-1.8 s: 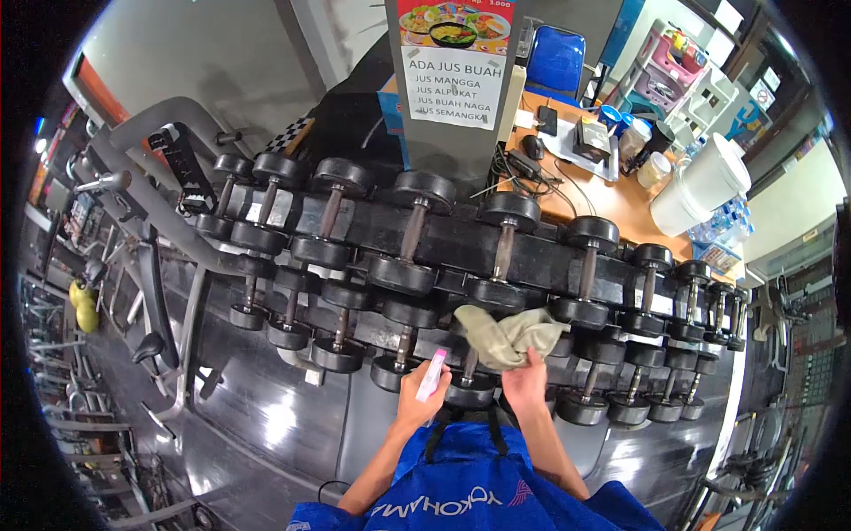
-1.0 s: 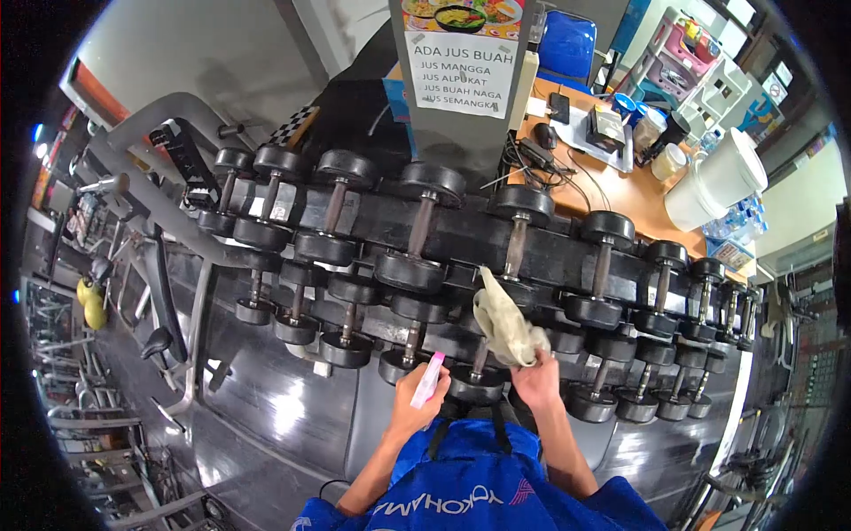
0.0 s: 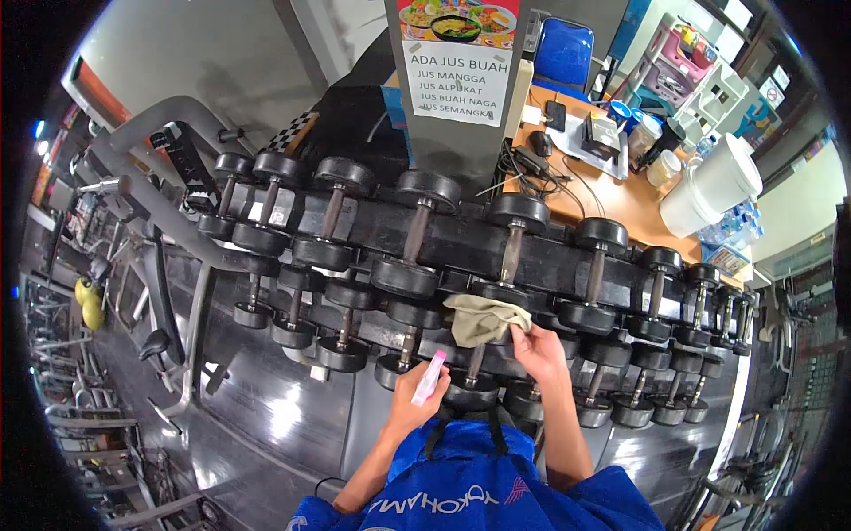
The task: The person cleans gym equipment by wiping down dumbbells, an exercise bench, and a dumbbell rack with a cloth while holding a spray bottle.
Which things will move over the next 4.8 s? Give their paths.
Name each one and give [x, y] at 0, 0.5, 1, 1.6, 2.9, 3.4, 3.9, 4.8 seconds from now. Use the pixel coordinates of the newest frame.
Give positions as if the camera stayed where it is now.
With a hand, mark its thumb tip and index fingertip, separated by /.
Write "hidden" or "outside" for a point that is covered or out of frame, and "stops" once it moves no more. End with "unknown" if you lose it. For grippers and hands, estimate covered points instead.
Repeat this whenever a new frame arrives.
olive-beige cleaning cloth: [484, 320] [556, 331] [546, 404] [548, 422] [525, 360] [470, 330] [504, 331] [479, 322]
spray bottle with pink nozzle: [428, 378] [442, 382] [449, 383] [442, 386] [463, 367] [442, 392] [438, 387] [445, 398]
left hand: [447, 379]/[444, 374] [450, 385]/[446, 383] [455, 390]/[454, 386] [449, 393]/[446, 389] [470, 369]/[464, 368] [450, 393]/[447, 394] [447, 387]/[445, 387] [453, 399]/[451, 398]
right hand: [529, 321]/[519, 314] [585, 336]/[574, 323] [560, 420]/[561, 401] [592, 423]/[577, 415] [526, 365]/[545, 347] [478, 344]/[471, 328] [505, 346]/[504, 338] [495, 335]/[495, 323]

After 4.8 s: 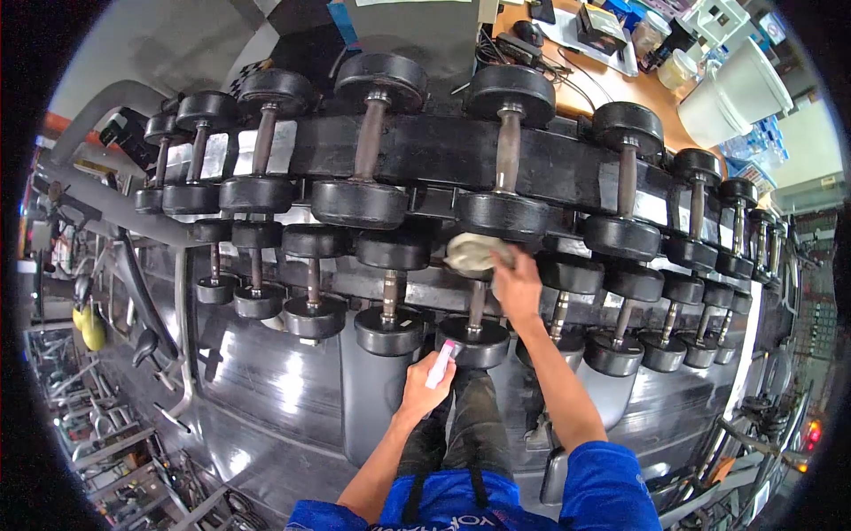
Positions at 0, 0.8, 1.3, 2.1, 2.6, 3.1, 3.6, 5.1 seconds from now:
olive-beige cleaning cloth: [475, 254] [524, 266] [527, 277] [535, 266] [445, 233] [446, 240] [502, 296] [519, 345]
spray bottle with pink nozzle: [440, 364] [438, 366] [432, 365] [432, 366] [425, 365] [422, 368] [416, 371] [428, 355]
left hand: [452, 364]/[448, 363] [449, 367]/[446, 364] [443, 366]/[441, 363] [445, 362]/[444, 356] [441, 360]/[439, 354] [436, 364]/[434, 355] [432, 368]/[430, 360] [438, 355]/[432, 360]
right hand: [499, 269]/[497, 254] [526, 273]/[528, 261] [519, 240]/[520, 239] [538, 238]/[535, 231] [498, 222]/[493, 212] [490, 261]/[469, 253] [517, 283]/[511, 273] [525, 355]/[530, 343]

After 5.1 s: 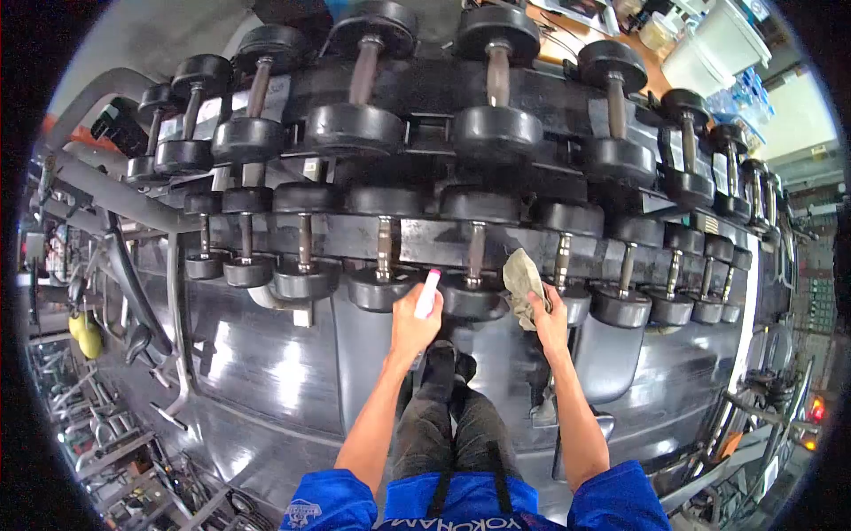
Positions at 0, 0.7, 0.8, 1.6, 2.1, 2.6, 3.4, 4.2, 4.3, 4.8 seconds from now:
olive-beige cleaning cloth: [524, 285] [535, 305] [527, 283] [476, 243] [439, 228] [546, 228] [526, 240] [470, 248] [464, 257] [432, 256]
spray bottle with pink nozzle: [427, 295] [474, 291] [472, 293] [435, 337] [410, 342] [424, 333] [440, 325] [444, 322] [442, 332] [429, 337]
left hand: [438, 294]/[432, 300] [483, 294]/[477, 293] [479, 297]/[475, 297] [450, 333]/[448, 330] [424, 336]/[422, 332] [439, 331]/[437, 327] [451, 324]/[449, 323] [452, 320]/[449, 319] [451, 331]/[448, 330] [440, 335]/[438, 333]
right hand: [532, 294]/[535, 284] [552, 306]/[546, 296] [545, 283]/[539, 276] [499, 243]/[488, 236] [458, 220]/[446, 214] [554, 237]/[548, 222] [540, 260]/[539, 237] [489, 265]/[473, 251] [486, 276]/[467, 268] [445, 269]/[443, 264]

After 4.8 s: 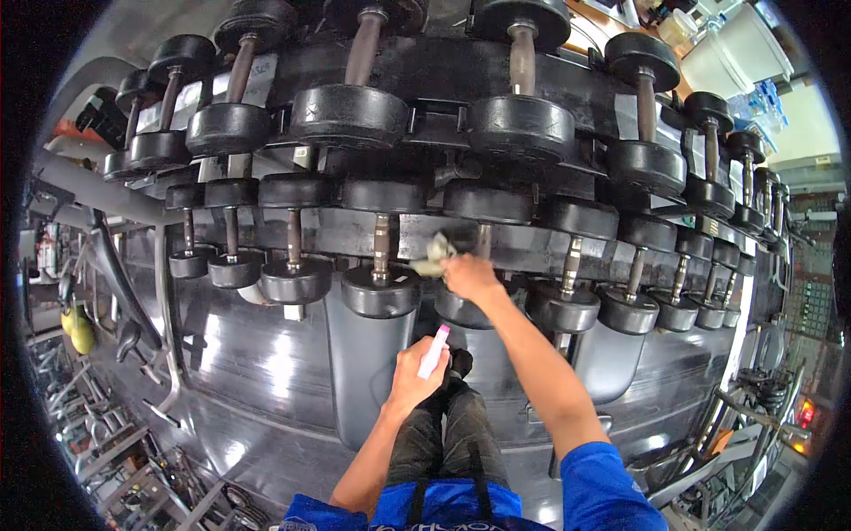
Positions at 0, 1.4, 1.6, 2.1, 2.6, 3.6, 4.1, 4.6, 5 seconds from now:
olive-beige cleaning cloth: [435, 258] [442, 263] [439, 254] [480, 277] [479, 266] [481, 283] [568, 314] [437, 296] [436, 295]
spray bottle with pink nozzle: [433, 352] [440, 353] [435, 354] [434, 356] [440, 354] [440, 359] [461, 371] [421, 387] [443, 400]
left hand: [446, 351]/[443, 348] [453, 351]/[451, 345] [449, 353]/[447, 347] [448, 353]/[446, 348] [454, 352]/[451, 347] [452, 355]/[447, 354] [470, 371]/[463, 369] [433, 385]/[429, 384] [453, 398]/[451, 394]
right hand: [449, 272]/[446, 265] [458, 259]/[450, 256] [444, 276]/[446, 273] [515, 283]/[504, 285] [503, 277]/[494, 271] [506, 278]/[495, 273] [587, 324]/[584, 313] [438, 325]/[435, 317] [443, 327]/[436, 315]

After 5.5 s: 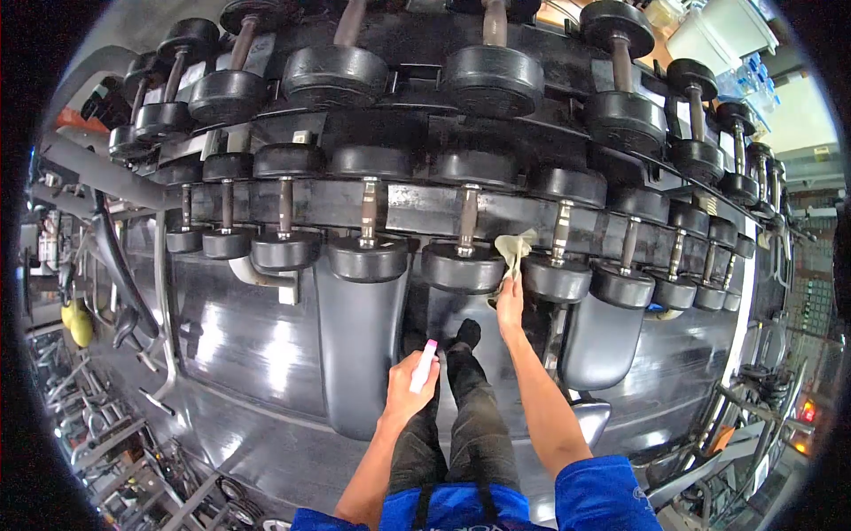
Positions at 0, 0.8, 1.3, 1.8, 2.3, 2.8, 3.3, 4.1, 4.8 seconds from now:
olive-beige cleaning cloth: [512, 255] [430, 253] [431, 259] [505, 260] [462, 294] [458, 317] [421, 276] [537, 343] [570, 442]
spray bottle with pink nozzle: [423, 366] [421, 376] [416, 382] [411, 380] [396, 385] [402, 397] [392, 416] [395, 453] [409, 503]
left hand: [436, 362]/[434, 360] [435, 372]/[431, 370] [427, 381]/[424, 378] [425, 378]/[423, 375] [409, 382]/[407, 378] [419, 391]/[418, 387] [408, 415]/[406, 408] [412, 454]/[410, 443] [428, 509]/[429, 499]
right hand: [508, 277]/[512, 268] [411, 285]/[411, 268] [428, 288]/[420, 276] [500, 291]/[509, 280] [484, 278]/[478, 271] [475, 312]/[465, 303] [435, 280]/[422, 265] [573, 346]/[547, 329] [608, 445]/[585, 424]

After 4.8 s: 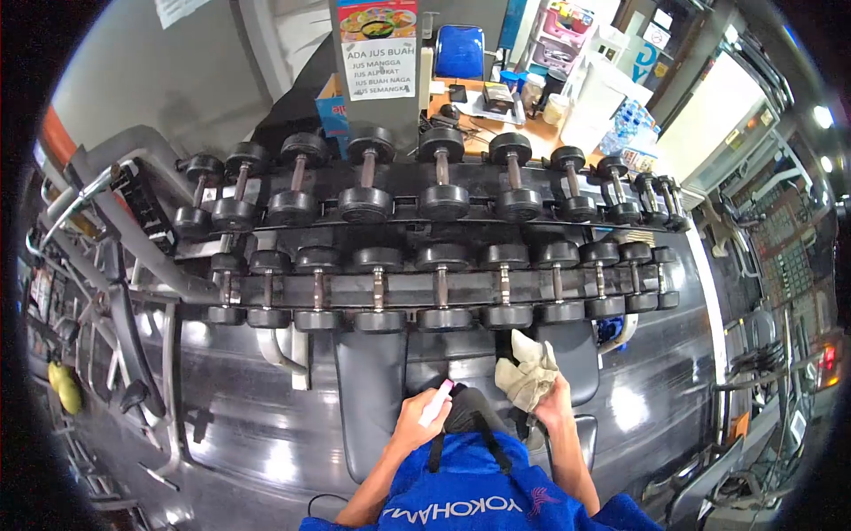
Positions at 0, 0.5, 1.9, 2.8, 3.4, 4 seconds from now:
olive-beige cleaning cloth: [527, 372] [537, 327] [556, 122] [520, 138] [512, 142] [510, 131]
spray bottle with pink nozzle: [436, 404] [464, 325] [501, 141] [510, 185] stops
left hand: [448, 405]/[448, 399] [480, 325]/[479, 321] [512, 142]/[509, 146] [522, 187]/[521, 185] stops
right hand: [551, 365]/[531, 358] [560, 326]/[543, 314] [551, 129]/[553, 121] [535, 149]/[533, 139] [485, 150]/[480, 147] [521, 127]/[509, 126]

